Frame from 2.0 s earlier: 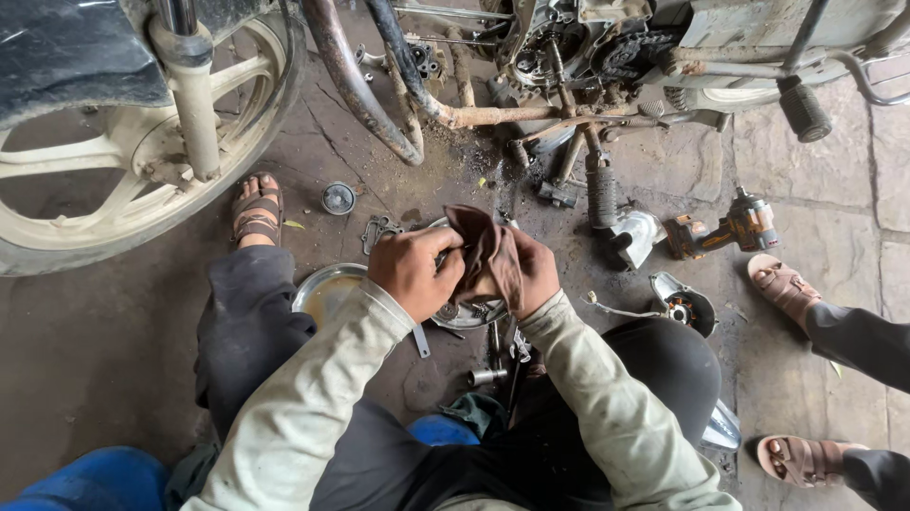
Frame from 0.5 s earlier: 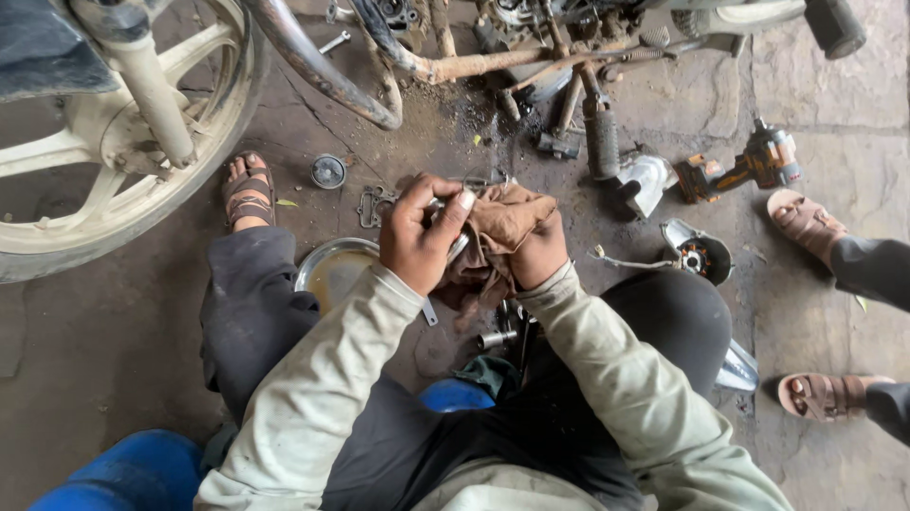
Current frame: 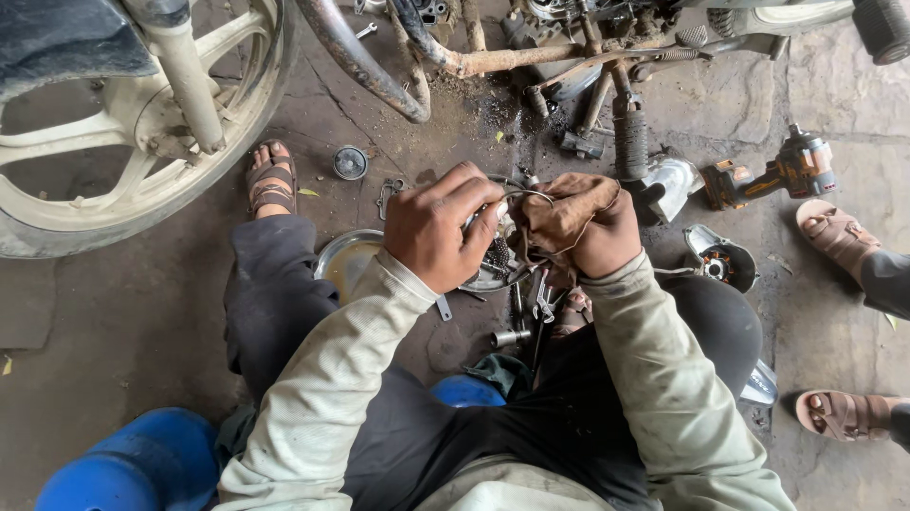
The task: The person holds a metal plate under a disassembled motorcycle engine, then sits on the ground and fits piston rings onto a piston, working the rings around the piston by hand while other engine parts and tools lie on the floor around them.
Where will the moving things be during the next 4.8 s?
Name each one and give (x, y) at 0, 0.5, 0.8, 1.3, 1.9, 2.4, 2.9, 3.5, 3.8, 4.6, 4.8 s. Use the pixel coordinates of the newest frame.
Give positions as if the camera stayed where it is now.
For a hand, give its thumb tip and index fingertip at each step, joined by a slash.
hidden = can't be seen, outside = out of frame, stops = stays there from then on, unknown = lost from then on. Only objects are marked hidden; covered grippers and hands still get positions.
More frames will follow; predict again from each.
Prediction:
brown cloth rag: (564, 213) (537, 210) (527, 209) (504, 209) stops
metal piston: (498, 217) (457, 208) (478, 272) (465, 191) (473, 192) (467, 206) (449, 236) (447, 255) (451, 252) (449, 235) (448, 234)
thin metal piston ring: (526, 210) (484, 193) (531, 239) (559, 174) (516, 183) (511, 197) (492, 217) (492, 250) (489, 244) hidden hidden
left hand: (494, 207)/(495, 197) (463, 199)/(462, 197) (500, 241)/(516, 229) (475, 208)/(470, 166) (444, 180)/(452, 159) (452, 194)/(469, 171) (479, 222)/(483, 225) (477, 255)/(483, 245) (487, 258)/(477, 252) (492, 241)/(471, 233) (493, 237)/(472, 227)
right hand: (539, 211)/(535, 209) (550, 218)/(544, 189) (539, 231)/(511, 222) (571, 182)/(561, 178) (519, 213)/(522, 200) (509, 221)/(522, 203) (497, 241)/(507, 205) (480, 277)/(488, 247) (482, 275)/(493, 249) (494, 249)/(501, 236) (495, 247)/(502, 234)

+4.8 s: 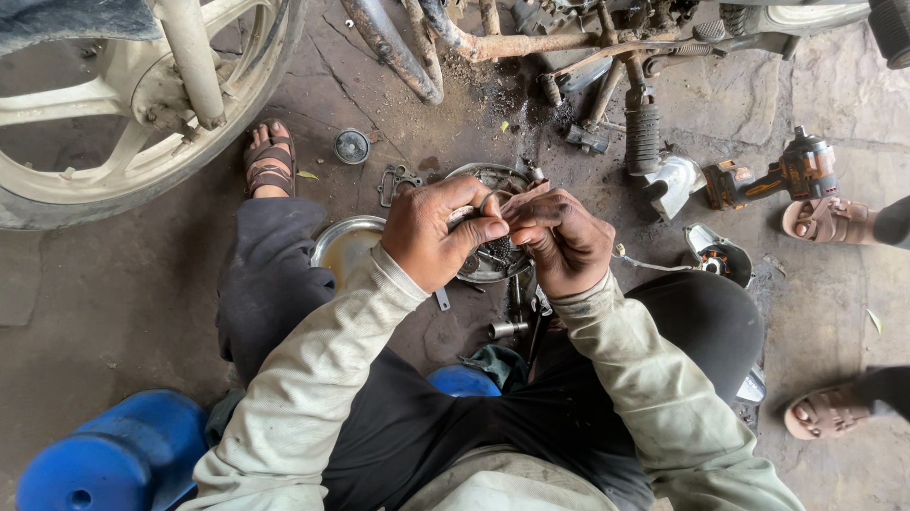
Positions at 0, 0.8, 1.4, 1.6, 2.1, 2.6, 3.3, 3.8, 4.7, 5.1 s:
metal piston: (462, 220) hidden hidden hidden (449, 182) (450, 182) (453, 183) (479, 187) (481, 194) (494, 205)
thin metal piston ring: hidden hidden hidden hidden (511, 203) (514, 201) (510, 208) (534, 156) (525, 201) (523, 219)
left hand: (508, 224)/(486, 214) (511, 222)/(489, 212) (511, 220)/(488, 212) (511, 219)/(487, 211) (509, 215)/(492, 206) (506, 220)/(490, 208) (504, 222)/(486, 214) (472, 213)/(480, 156) (464, 186)/(489, 166) (489, 217)/(499, 184)
right hand: (511, 234)/(518, 222) (518, 224)/(517, 221) (518, 220)/(516, 217) (518, 221)/(516, 217) (517, 219)/(514, 215) (516, 217)/(513, 214) (511, 214)/(508, 214) (561, 176)/(556, 174) (545, 197)/(527, 200) (544, 218)/(532, 214)

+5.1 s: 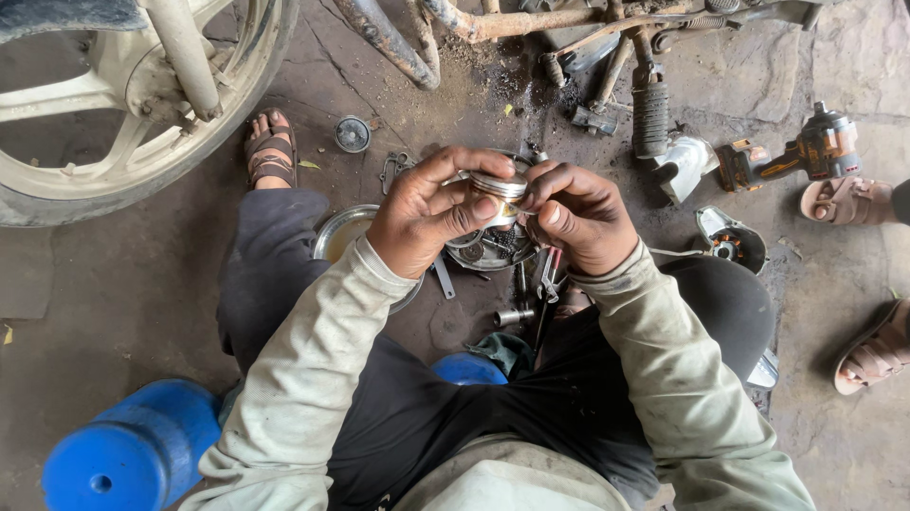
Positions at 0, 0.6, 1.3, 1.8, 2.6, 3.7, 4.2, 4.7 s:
metal piston: (496, 199) (502, 197) (515, 207) (516, 214) (533, 219) (529, 249) (538, 246) (519, 286)
thin metal piston ring: (526, 212) (546, 219) (558, 215) (554, 217) (564, 226) (574, 245) (588, 240) (577, 285)
left hand: (491, 211)/(502, 177) (485, 218)/(501, 155) (481, 213)/(505, 175) (484, 214)/(511, 186) (505, 217)/(528, 197) (523, 298)/(539, 226) (534, 296)/(547, 202) (537, 328)/(542, 248)
right hand: (548, 211)/(535, 206) (572, 218)/(560, 216) (586, 212)/(566, 209) (579, 213)/(560, 206) (587, 222)/(575, 210) (593, 242)/(583, 234) (605, 239)/(587, 228) (606, 288)/(583, 265)

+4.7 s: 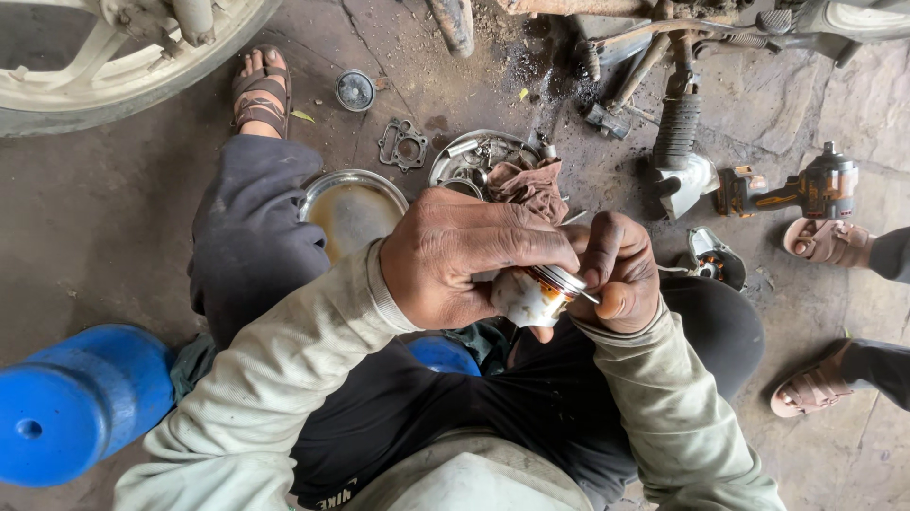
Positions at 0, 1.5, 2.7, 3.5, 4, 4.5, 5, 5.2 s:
metal piston: (536, 294) (543, 310) (542, 313) (557, 288) (551, 286) (552, 297) (562, 297) (544, 296)
thin metal piston ring: (589, 297) (572, 296) (580, 307) (585, 274) (580, 273) (581, 300) (596, 283) (603, 277)
left hand: (546, 340)/(570, 257) (554, 347)/(583, 268) (557, 313)/(579, 275) (538, 302)/(571, 242) (523, 296)/(564, 245) (549, 296)/(575, 250) (553, 371)/(592, 260) (558, 359)/(581, 264)
right hand: (622, 306)/(597, 277) (602, 301)/(592, 270) (602, 304)/(598, 271) (616, 279)/(593, 244) (613, 273)/(600, 253) (599, 283)/(600, 261) (630, 292)/(618, 253) (601, 289)/(601, 245)

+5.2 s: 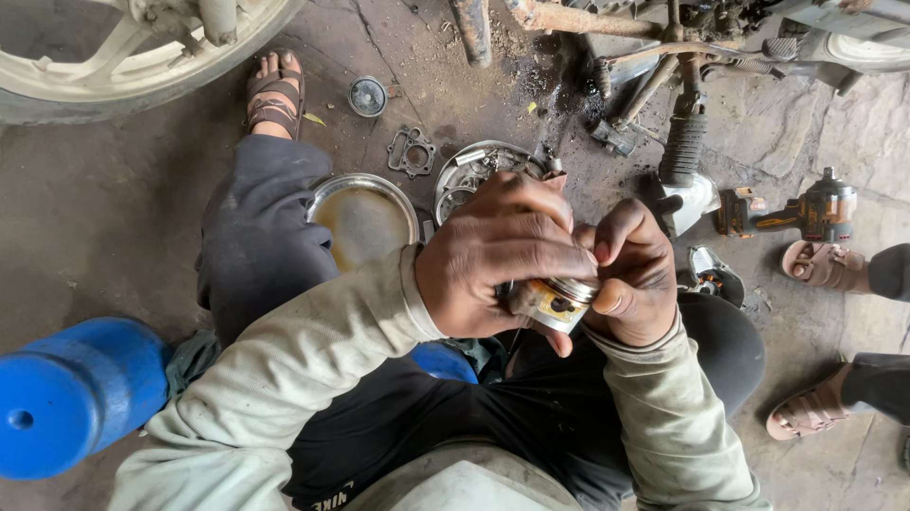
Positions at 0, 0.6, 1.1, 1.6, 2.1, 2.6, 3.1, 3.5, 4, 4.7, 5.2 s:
metal piston: (553, 301) (585, 278) (565, 301) (561, 302) (556, 287) (554, 289) (550, 287) (552, 310) (568, 289) (560, 293) (537, 291)
thin metal piston ring: (609, 286) (628, 268) (607, 299) (602, 300) (581, 286) (601, 289) hidden hidden hidden (604, 290) (550, 283)
left hand: (564, 364)/(591, 271) (564, 332)/(591, 231) (546, 299)/(587, 263) (538, 303)/(584, 264) (546, 278)/(578, 242) (568, 340)/(591, 251) (561, 273)/(576, 232) (554, 327)/(577, 270) (556, 365)/(593, 256) (560, 321)/(579, 262) (547, 259)/(549, 243)
right hand: (607, 297)/(608, 256) (643, 273)/(626, 249) (635, 290)/(625, 265) (632, 298)/(612, 271) (595, 280)/(604, 259) (627, 286)/(612, 269) (592, 274)/(601, 265) (603, 302)/(601, 285) (627, 292)/(615, 277) (624, 296)/(614, 276) (566, 287)/(584, 277)

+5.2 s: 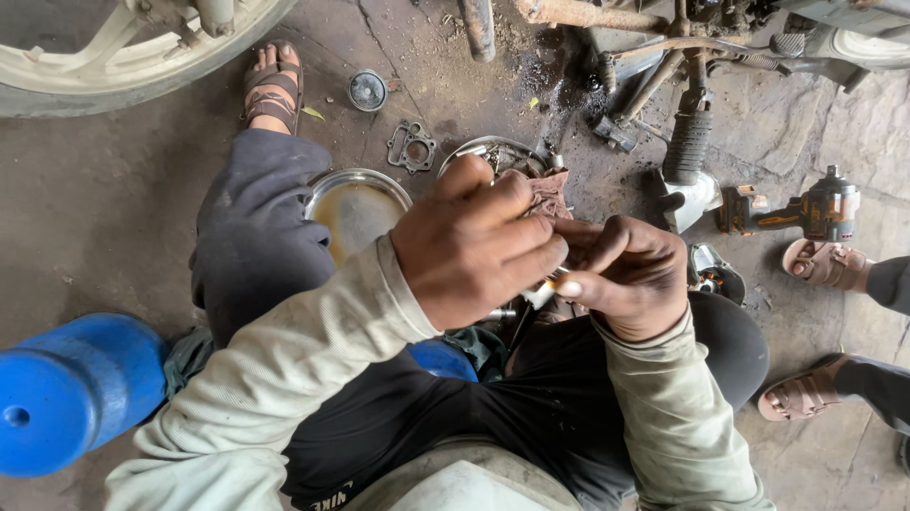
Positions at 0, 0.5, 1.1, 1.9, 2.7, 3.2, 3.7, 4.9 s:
metal piston: (542, 290) (522, 238) (542, 265) (548, 285) (548, 291) (552, 289) (548, 299) (559, 289)
thin metal piston ring: (555, 281) (574, 278) (599, 274) (592, 290) (580, 290) (585, 290) (578, 303) (590, 288)
left hand: (552, 257)/(555, 241) (521, 221)/(524, 201) (541, 274)/(546, 220) (553, 296)/(553, 239) (528, 277)/(565, 255) (556, 359)/(586, 256) (560, 352)/(585, 266) (561, 310)/(580, 245)
right hand: (571, 286)/(589, 276) (603, 271)/(585, 260) (647, 284)/(610, 269) (632, 287)/(601, 260) (599, 292)/(594, 274) (619, 288)/(597, 274) (603, 299)/(597, 277) (607, 285)/(602, 274)

